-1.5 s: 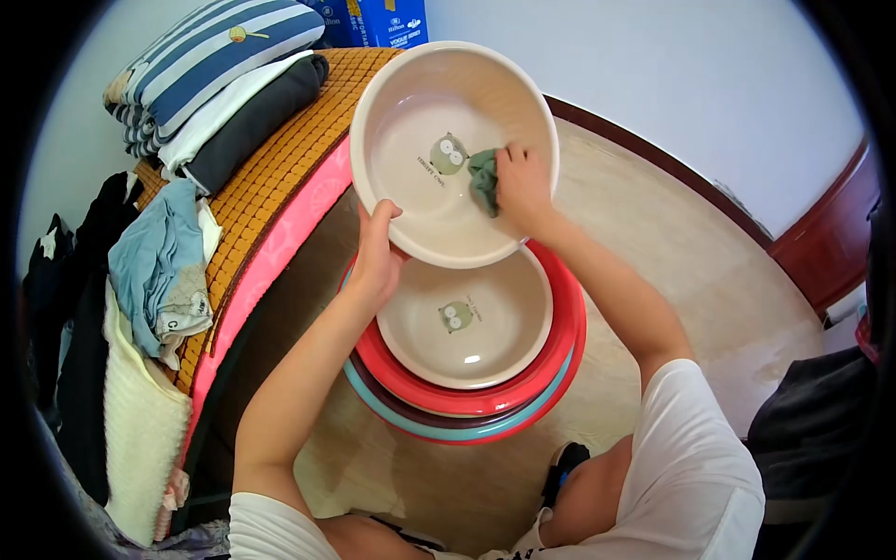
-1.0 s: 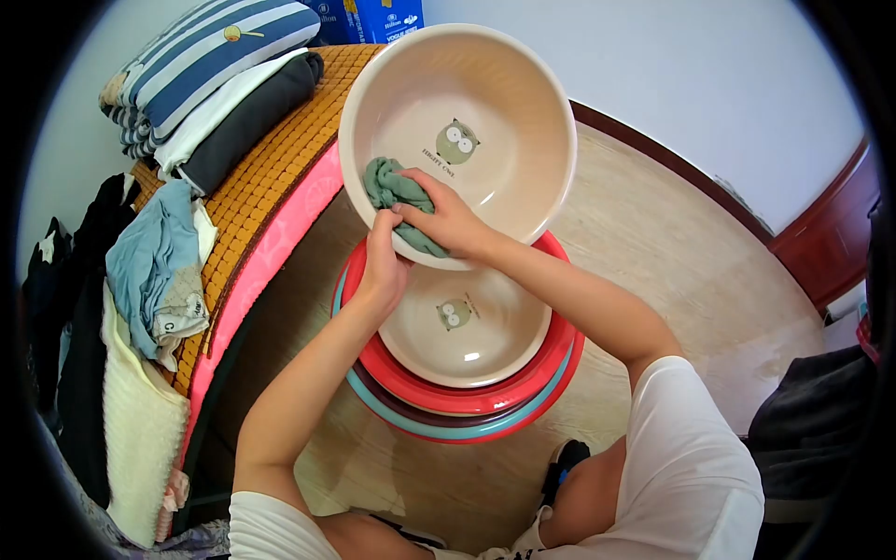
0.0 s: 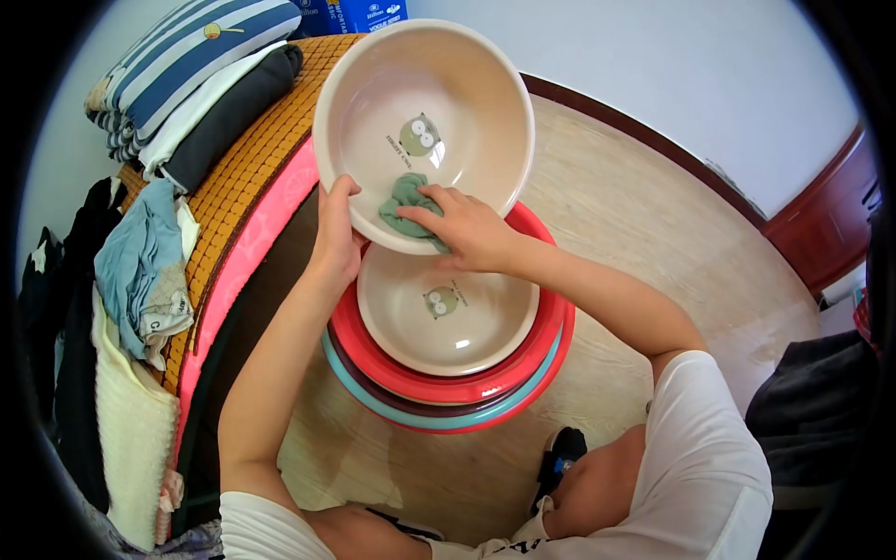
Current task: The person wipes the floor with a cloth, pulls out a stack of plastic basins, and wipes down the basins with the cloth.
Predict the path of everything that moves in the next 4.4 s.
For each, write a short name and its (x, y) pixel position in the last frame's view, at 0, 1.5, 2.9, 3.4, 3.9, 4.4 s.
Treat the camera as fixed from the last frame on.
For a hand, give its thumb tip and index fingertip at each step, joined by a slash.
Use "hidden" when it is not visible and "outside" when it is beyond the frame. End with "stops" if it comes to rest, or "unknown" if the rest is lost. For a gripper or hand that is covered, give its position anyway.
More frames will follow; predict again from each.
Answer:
small beige basin with owl print: (424, 136) (431, 175) (439, 133) (432, 196) (422, 254) (437, 267)
green cloth: (412, 209) (422, 232) (528, 180) (590, 211) (517, 133) (434, 148)
left hand: (356, 182)/(364, 171) (363, 226)/(349, 181) (351, 211)/(405, 207) (338, 209)/(359, 201) (376, 180)/(401, 185) (391, 182)/(418, 188)
right hand: (430, 255)/(408, 218) (425, 250)/(424, 229) (508, 148)/(490, 137) (606, 170)/(589, 184) (539, 97)/(522, 96) (422, 163)/(423, 146)

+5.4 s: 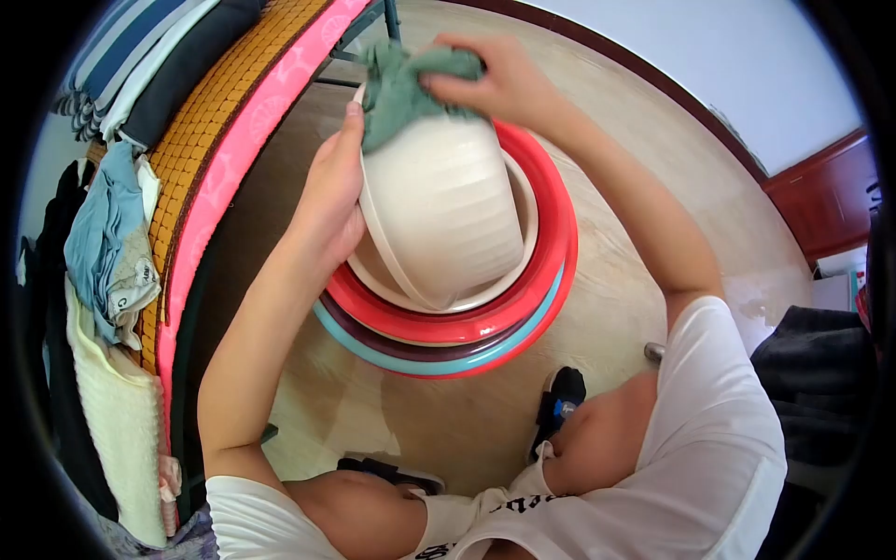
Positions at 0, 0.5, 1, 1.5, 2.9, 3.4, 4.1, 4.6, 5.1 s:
small beige basin with owl print: (437, 199) (416, 173) (419, 196) (443, 195) (493, 198) (469, 201) (409, 201) (398, 198) (401, 198)
green cloth: (409, 88) (366, 229) (395, 156) (479, 89) (491, 104) (487, 101) (438, 95) (463, 102) (343, 225)
left hand: (356, 104)/(405, 115) (321, 126)/(367, 126) (328, 183)/(366, 166) (366, 188)/(403, 183) (491, 225)/(473, 176) (423, 319)/(426, 276) (339, 260)/(333, 231) (292, 242)/(316, 230) (294, 239)/(323, 228)
right hand: (429, 86)/(428, 74) (429, 291)/(425, 269) (419, 150)/(418, 124) (492, 72)/(489, 77) (478, 76)/(478, 75) (476, 79)/(467, 87) (444, 74)/(438, 81) (457, 79)/(455, 83) (398, 274)/(369, 254)

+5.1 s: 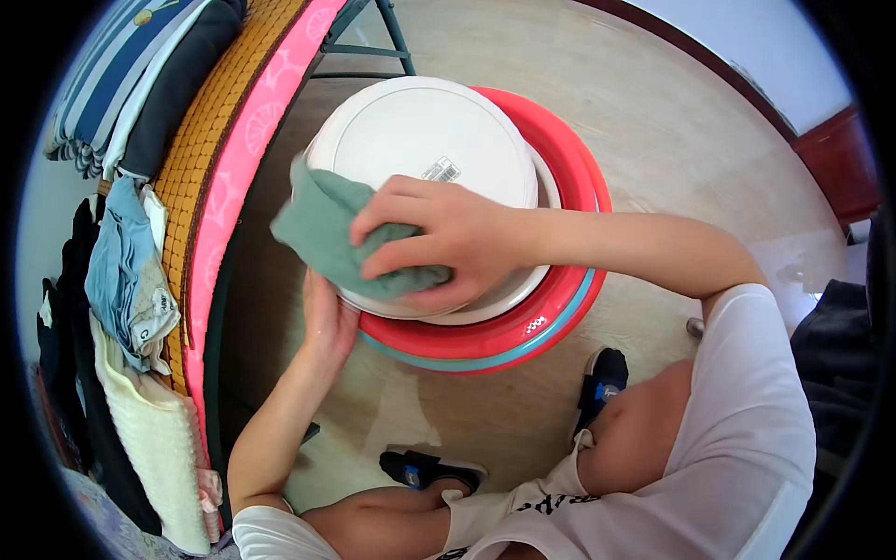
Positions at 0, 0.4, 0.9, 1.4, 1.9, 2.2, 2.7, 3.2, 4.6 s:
small beige basin with owl print: (417, 189) (414, 197) (410, 194) (345, 87) (669, 102) (698, 146) (670, 154) (656, 159) (616, 165)
green cloth: (346, 235) (444, 95) (381, 229) (622, 91) (725, 250) (706, 251) (702, 266) (691, 256) (409, 211)
left hand: (308, 247)/(338, 230) (307, 246)/(335, 230) (300, 239)/(330, 224) (237, 137)/(258, 114) (689, 153)/(706, 133) (681, 202)/(694, 200) (658, 201)/(665, 200) (635, 213)/(647, 203) (452, 311)/(450, 292)
right hand: (414, 279)/(377, 264) (463, 115)/(457, 85) (451, 281)/(437, 261) (640, 59)/(631, 50) (761, 225)/(745, 170) (731, 233)/(721, 214) (717, 248)/(693, 233) (713, 239)/(696, 230) (416, 247)/(405, 229)

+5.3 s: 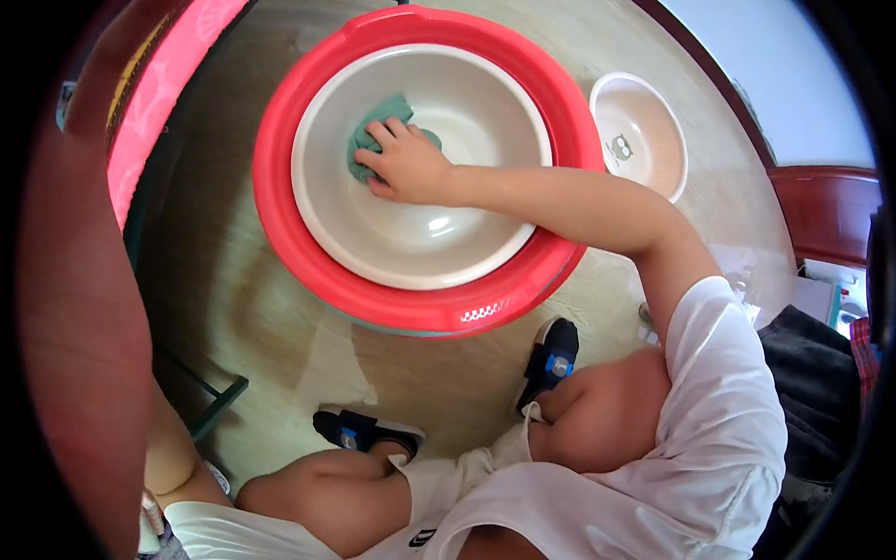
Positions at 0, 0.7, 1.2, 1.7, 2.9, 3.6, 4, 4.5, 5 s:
green cloth: (379, 137) (378, 140) (372, 145) (376, 145) (379, 144) (379, 142) (379, 143) (380, 143) (349, 155)
left hand: (113, 359)/(140, 200) (165, 359)/(168, 244) (197, 91)/(215, 54) (335, 157)/(316, 114) unknown
right hand: (376, 184)/(363, 160) (374, 180)/(360, 158) (377, 179)/(358, 147) (378, 184)/(359, 147) (384, 184)/(363, 149) (384, 186)/(362, 150) (384, 186)/(362, 148) (384, 186)/(358, 139) (359, 178)/(334, 134)

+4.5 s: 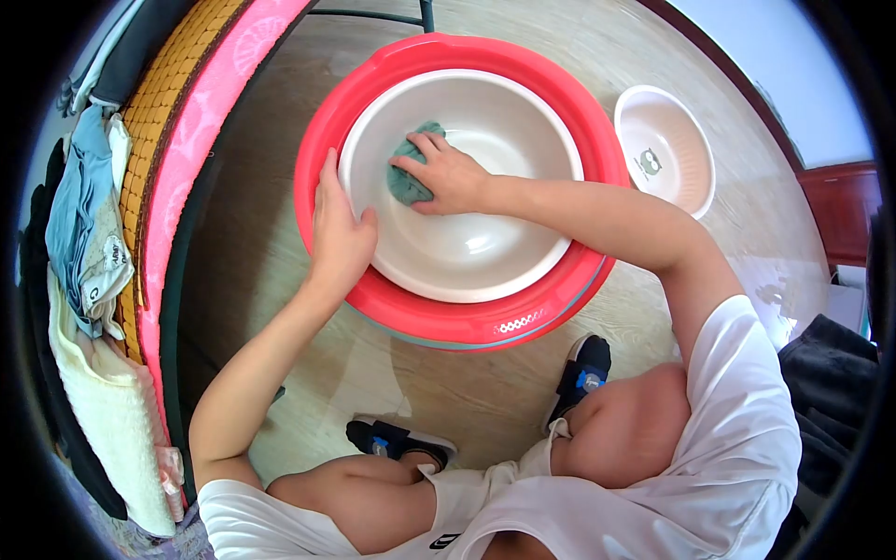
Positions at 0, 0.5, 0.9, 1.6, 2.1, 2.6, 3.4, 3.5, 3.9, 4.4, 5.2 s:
large beige basin with owl print: (461, 185) (442, 184) (421, 191) (442, 51) (458, 52) (463, 75) stops
green cloth: (414, 165) (385, 177) (366, 166) (359, 11) (403, 26) (411, 110) (449, 19) (433, 19) (421, 105) (526, 102) (442, 115)
left hand: (364, 209)/(338, 151) (355, 205)/(324, 135) (317, 234)/(291, 170) (309, 135)/(305, 97) (358, 117)/(353, 96) (371, 155)/(376, 127) (379, 159)/(390, 132) (381, 161)/(392, 134) (382, 160)/(388, 133) stops
right hand: (419, 206)/(393, 162) (395, 199)/(370, 157) (385, 185)/(356, 147) (384, 14)/outside (388, 41)/(379, 12) (423, 147)/(398, 134) (466, 31)/(455, 9) (431, 37)/(429, 9) (422, 126)/(400, 113) (536, 123)/(530, 120) (448, 152)/(408, 146)

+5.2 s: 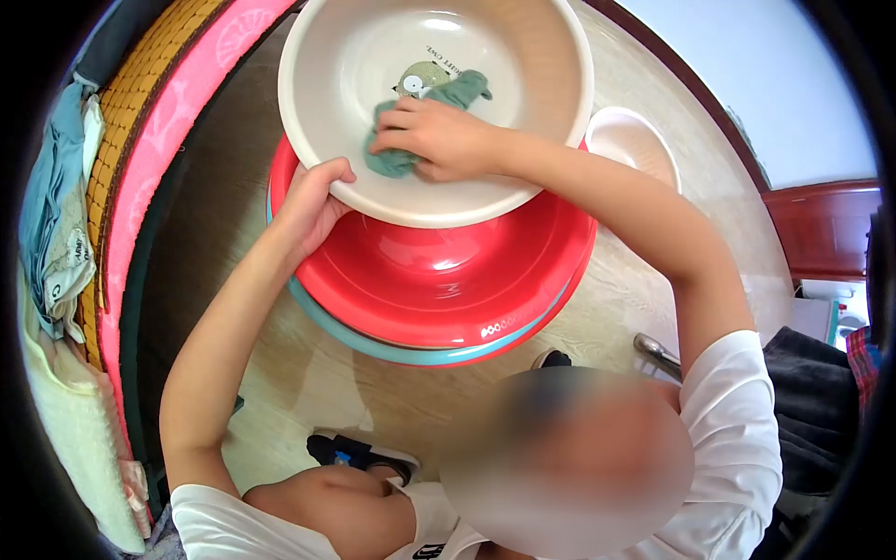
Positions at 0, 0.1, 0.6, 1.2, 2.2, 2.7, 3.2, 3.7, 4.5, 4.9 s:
large beige basin with owl print: (435, 87) (436, 88) (441, 89) (443, 91) (455, 101) (457, 111) (439, 146) (447, 155) (442, 157) (437, 159)
green cloth: (417, 126) (434, 127) (466, 126) (465, 124) (398, 140) (493, 164) (426, 208) (403, 210) (439, 193) (430, 198)
left hand: (351, 172)/(357, 146) (351, 172)/(357, 146) (349, 173)/(347, 148) (352, 175)/(353, 150) (361, 181)/(370, 149) (357, 182)/(354, 147) (337, 175)/(329, 131) (340, 184)/(373, 98) (357, 211)/(341, 186) (342, 157)/(369, 78)
right hand: (420, 164)/(381, 156) (442, 168)/(409, 162) (468, 164)/(447, 155) (501, 130)/(495, 102) (382, 202)/(367, 146) (495, 220)/(475, 189) (420, 250)/(400, 218) (414, 252)/(378, 221) (463, 228)/(419, 211) (459, 226)/(418, 213)

